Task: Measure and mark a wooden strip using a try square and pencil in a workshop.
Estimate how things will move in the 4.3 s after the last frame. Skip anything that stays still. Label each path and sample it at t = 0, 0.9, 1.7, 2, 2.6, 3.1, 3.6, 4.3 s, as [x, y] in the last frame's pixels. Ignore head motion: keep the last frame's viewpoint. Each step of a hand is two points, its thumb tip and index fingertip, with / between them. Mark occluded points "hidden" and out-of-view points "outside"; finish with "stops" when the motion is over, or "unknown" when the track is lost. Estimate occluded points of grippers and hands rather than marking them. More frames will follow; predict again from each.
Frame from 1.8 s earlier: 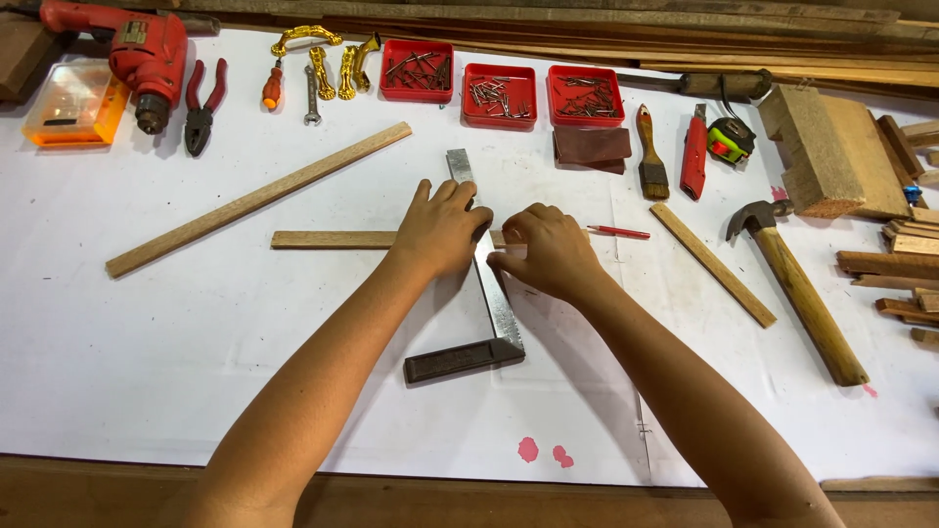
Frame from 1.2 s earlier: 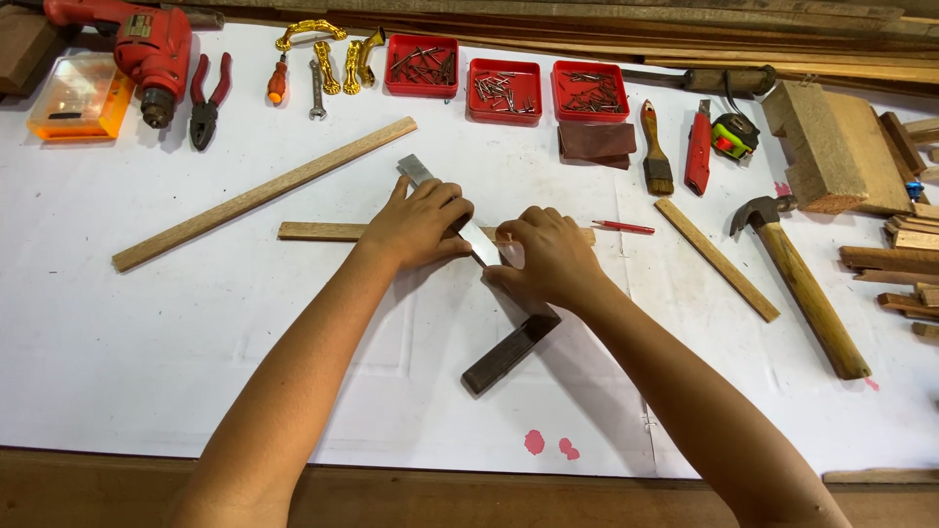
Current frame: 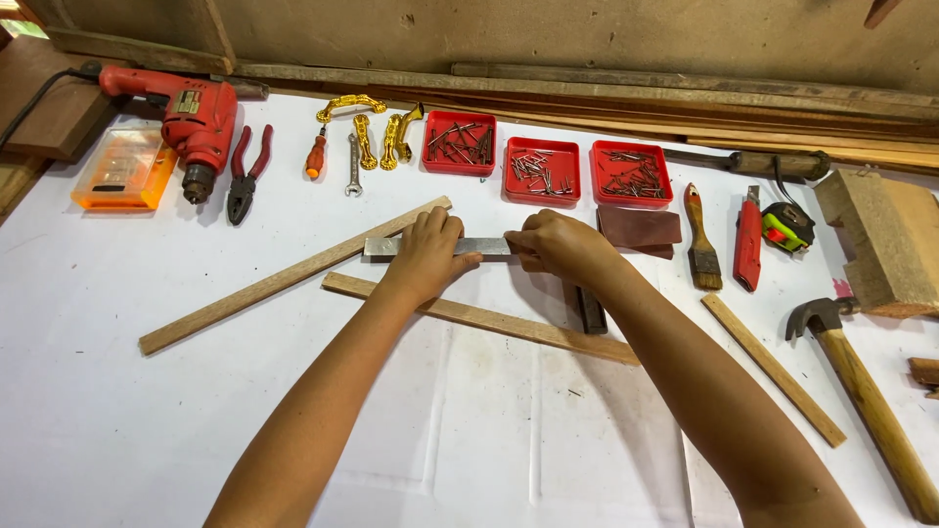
steel try square with dark handle: [496, 246] [502, 266] stops
long thin wooden strip: [481, 318] [473, 331] [435, 341] stops
thick wooden block: [880, 242] [880, 242] [880, 242] [880, 242] [895, 252] [901, 257] [888, 321] [692, 386]
left hand: [481, 262]/[459, 233] [536, 360]/[521, 338] [808, 365]/[819, 331] [898, 328]/[931, 296] [909, 295]/[916, 270] [882, 289]/[928, 281] [856, 334]/[911, 297] [690, 434]/[700, 364]
right hand: [522, 257]/[509, 241] [570, 362]/[564, 344] [874, 389]/[886, 352] outside [898, 321]/outside [913, 324]/outside outside [774, 480]/[759, 385]

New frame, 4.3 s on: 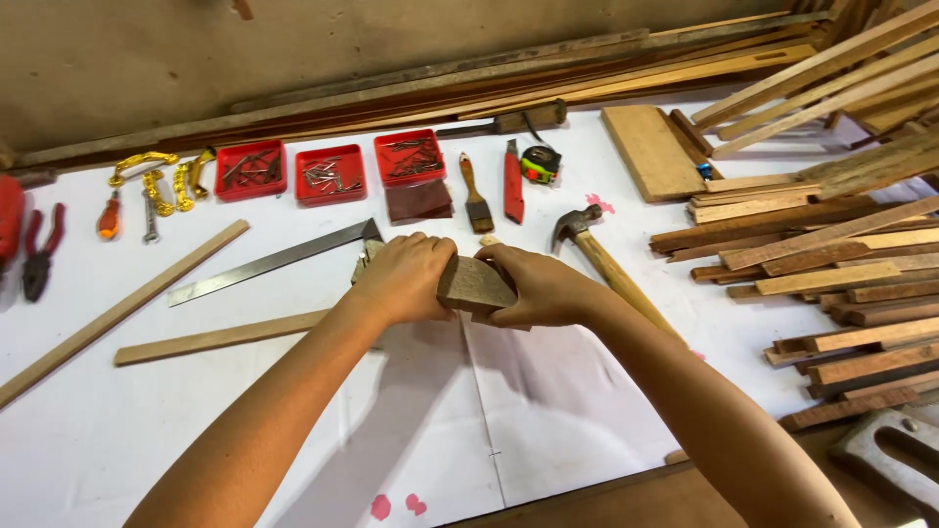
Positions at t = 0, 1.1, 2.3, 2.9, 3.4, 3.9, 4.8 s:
long thin wooden strip: [293, 324] [293, 324] [238, 313] [207, 259] [200, 303] [225, 303] [230, 303]
thick wooden block: [448, 282] [298, 313] stops
left hand: [449, 318]/[444, 262] [331, 354]/[305, 296] [333, 283]/[338, 265] [297, 253]/[308, 240] [285, 297]/[295, 280] [307, 301]/[306, 284] [315, 339]/[321, 268]
right hand: [484, 323]/[476, 260] [361, 342]/[333, 281] [391, 272]/[381, 262] [360, 254]/[351, 240] [353, 290]/[343, 272] [356, 289]/[344, 272] [366, 280]/[361, 269]

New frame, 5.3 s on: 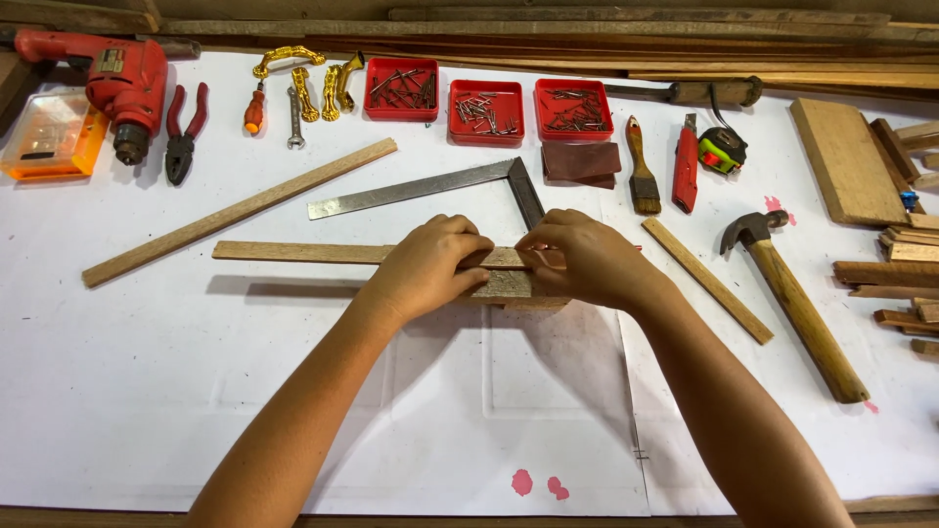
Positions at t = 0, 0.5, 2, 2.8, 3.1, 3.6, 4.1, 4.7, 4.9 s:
short wooden strip: [707, 280] [707, 280] [681, 276] [612, 331] [556, 342] [534, 339] [532, 331] [507, 341] [511, 341]
left hand: [492, 286]/[488, 250] [488, 282]/[492, 246] [661, 254]/[665, 254] [582, 256]/[592, 233] [522, 264]/[537, 239] [500, 261]/[514, 233] [491, 266]/[512, 228] [490, 258]/[501, 227] [489, 257]/[501, 227]
right hand: [525, 263]/[520, 249] [529, 273]/[518, 245] [692, 273]/[687, 260] [602, 300]/[594, 245] [542, 312]/[531, 250] [508, 295]/[510, 263] [506, 265]/[505, 237] stops

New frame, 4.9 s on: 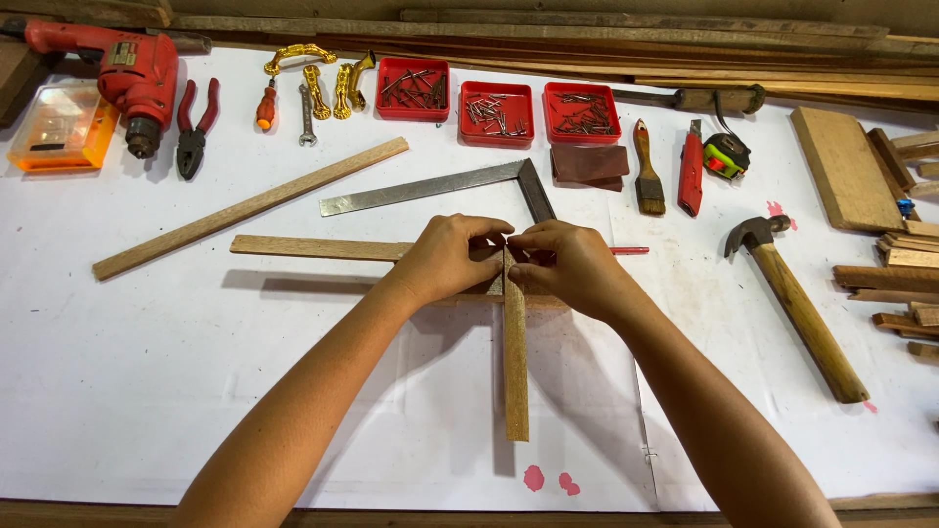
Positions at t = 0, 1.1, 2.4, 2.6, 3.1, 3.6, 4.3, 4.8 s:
short wooden strip: [515, 346] [515, 347] [503, 345] [496, 348] [483, 364] stops
left hand: [499, 261]/[511, 232] [499, 264]/[508, 233] [507, 280]/[522, 239] [528, 286]/[541, 250] [592, 236]/[600, 207] [609, 102]/[607, 88] [565, 121]/[564, 117] [557, 129]/[557, 128]
right hand: [512, 272]/[509, 245] [512, 276]/[508, 248] [525, 287]/[524, 243] [551, 287]/[549, 245] [607, 231]/[617, 204] [610, 104]/[615, 90] [583, 115]/[581, 111] [586, 128]/[581, 124]

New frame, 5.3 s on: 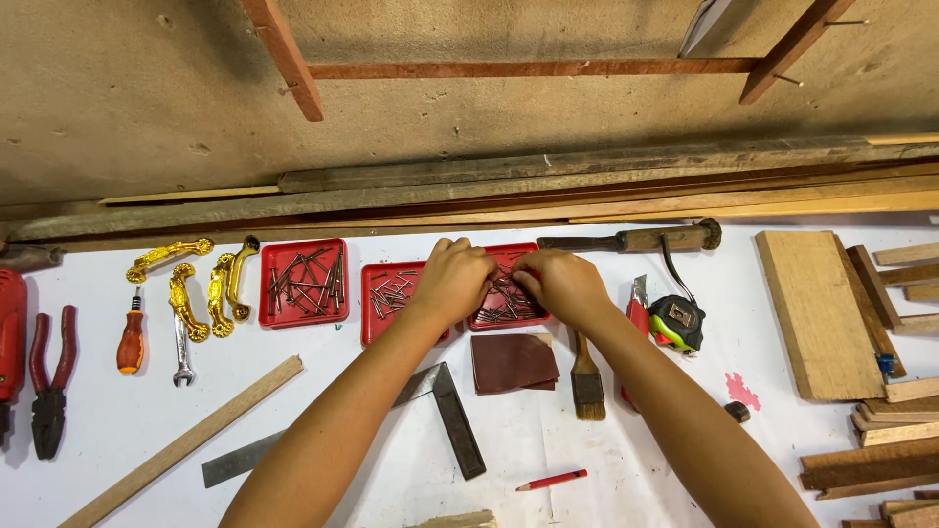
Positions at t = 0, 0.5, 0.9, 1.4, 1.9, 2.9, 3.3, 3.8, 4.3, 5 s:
small metal nail: hidden hidden hidden hidden [504, 290] [504, 352] [483, 454] outside outside outside
left hand: [490, 288]/[486, 279] [487, 286]/[491, 284] [492, 291]/[491, 287] [501, 302]/[500, 294] [498, 290]/[495, 293] [501, 352]/[490, 347] [483, 461]/[466, 445] outside outside outside
right hand: [515, 280]/[519, 272] [525, 283]/[526, 275] [518, 288]/[526, 280] [517, 302]/[517, 294] [514, 298]/[512, 288] [507, 364]/[506, 346] [482, 477]/[479, 438] outside/[431, 524] outside outside

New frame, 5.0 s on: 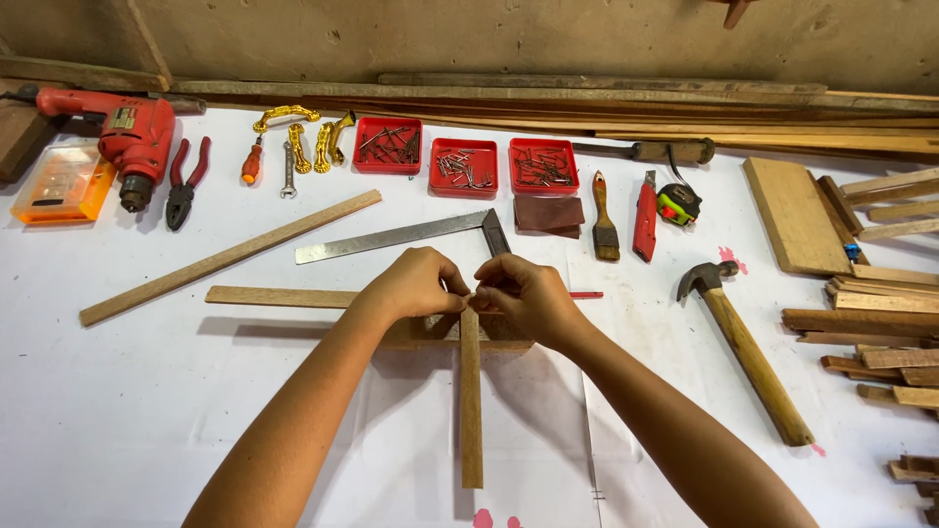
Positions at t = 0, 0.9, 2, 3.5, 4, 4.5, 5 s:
right hand: [482, 291]/[482, 282] [476, 307]/[471, 293] [477, 293]/[476, 283] [466, 297]/[477, 291] [465, 295]/[458, 281] [469, 298]/[462, 278] [471, 300]/[466, 278]

